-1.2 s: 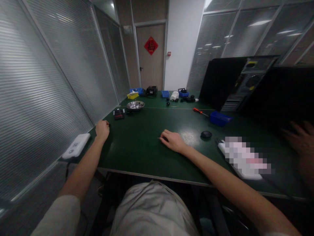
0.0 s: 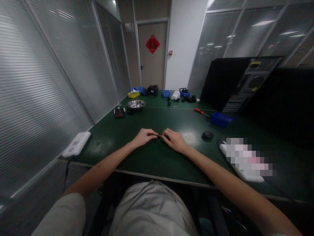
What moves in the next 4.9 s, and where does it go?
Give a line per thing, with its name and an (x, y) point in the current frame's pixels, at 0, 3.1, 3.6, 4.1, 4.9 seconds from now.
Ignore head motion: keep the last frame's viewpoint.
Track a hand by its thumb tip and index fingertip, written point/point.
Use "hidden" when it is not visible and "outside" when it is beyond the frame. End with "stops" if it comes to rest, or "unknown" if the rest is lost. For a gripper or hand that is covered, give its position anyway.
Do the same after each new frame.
dark-handled tool with a thin metal tip: (165, 137) hidden hidden (157, 153) (168, 137)
small black plastic part: (158, 136) (105, 123) (105, 124) (104, 125) (158, 137)
left hand: (157, 137)/(159, 136) (104, 124)/(105, 124) (104, 124)/(105, 125) (104, 124)/(104, 125) (160, 139)/(160, 139)

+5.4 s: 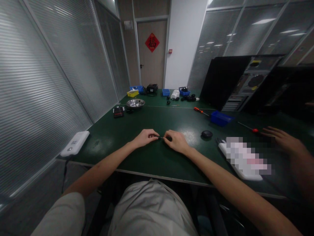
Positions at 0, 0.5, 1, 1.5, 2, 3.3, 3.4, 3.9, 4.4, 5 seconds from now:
small black plastic part: (158, 136) (160, 138) (160, 137) (158, 137) (155, 136) (106, 123) (106, 123) (106, 123) (132, 126) (158, 138)
left hand: (159, 139)/(160, 137) (159, 139)/(160, 137) (159, 138)/(161, 138) (155, 136)/(159, 136) (157, 139)/(159, 137) (106, 124)/(108, 123) (106, 124)/(108, 123) (106, 124)/(106, 124) (133, 126)/(133, 126) (158, 140)/(159, 138)

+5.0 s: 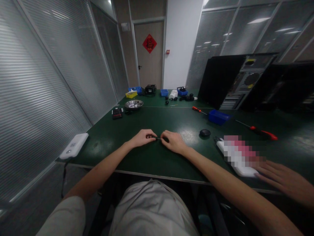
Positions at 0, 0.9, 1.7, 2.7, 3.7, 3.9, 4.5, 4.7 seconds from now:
small black plastic part: (156, 138) (158, 138) (155, 136) (130, 125) (110, 124) (110, 125) (114, 124) (134, 127)
left hand: (156, 140)/(158, 138) (157, 140)/(159, 139) (154, 137)/(158, 137) (130, 127)/(132, 125) (111, 125)/(113, 124) (110, 124)/(112, 125) (116, 125)/(116, 125) (135, 128)/(134, 127)
right hand: (163, 140)/(162, 140) (160, 140)/(161, 140) (162, 138)/(162, 138) (163, 138)/(163, 138) (162, 140)/(162, 139) (162, 140)/(162, 140) (162, 139)/(160, 138) (163, 139)/(157, 132)

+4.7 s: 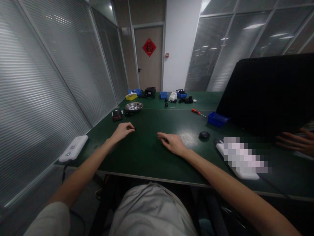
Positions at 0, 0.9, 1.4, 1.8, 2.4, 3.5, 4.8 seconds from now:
small black plastic part: (134, 130) (157, 141) (157, 141) (157, 141) (158, 140) (155, 140) (111, 124)
left hand: (135, 130)/(134, 129) (156, 142)/(157, 140) (155, 142)/(158, 141) (155, 142)/(157, 140) (156, 141)/(159, 141) (154, 142)/(156, 140) (111, 125)/(112, 123)
right hand: (163, 141)/(157, 135) (163, 142)/(162, 142) stops

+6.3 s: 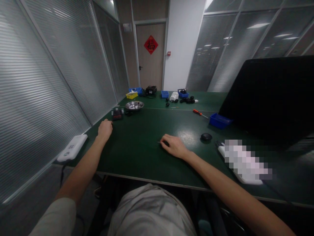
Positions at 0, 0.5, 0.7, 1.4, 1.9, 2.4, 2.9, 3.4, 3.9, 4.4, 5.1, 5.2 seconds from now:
small black plastic part: (112, 123) (111, 124) (111, 124) (111, 125) (136, 133) (158, 145) (158, 144) (158, 144) (156, 144) (156, 143) (109, 126) (109, 127)
left hand: (112, 125)/(113, 125) (110, 124)/(111, 124) (110, 125)/(111, 124) (111, 126)/(111, 125) (135, 134)/(136, 133) (156, 146)/(158, 144) (156, 146)/(157, 144) (156, 144)/(157, 144) (156, 142)/(158, 142) (156, 145)/(159, 143) (110, 127)/(111, 125) (110, 127)/(112, 126)

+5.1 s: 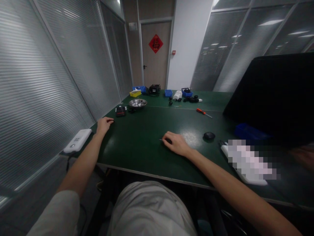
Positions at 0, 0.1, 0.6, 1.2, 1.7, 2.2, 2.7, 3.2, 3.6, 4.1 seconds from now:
small black plastic part: (112, 121) (113, 122) (113, 121) (112, 121) (149, 132) (160, 139) (160, 140) (160, 140) (160, 139) (159, 138)
left hand: (113, 122)/(114, 120) (114, 121)/(115, 121) (112, 121)/(113, 122) (112, 122)/(112, 122) (147, 132)/(147, 132) (158, 141)/(160, 138) (158, 140)/(160, 139) (158, 140)/(160, 139) (159, 141)/(161, 139) (159, 136)/(159, 136)

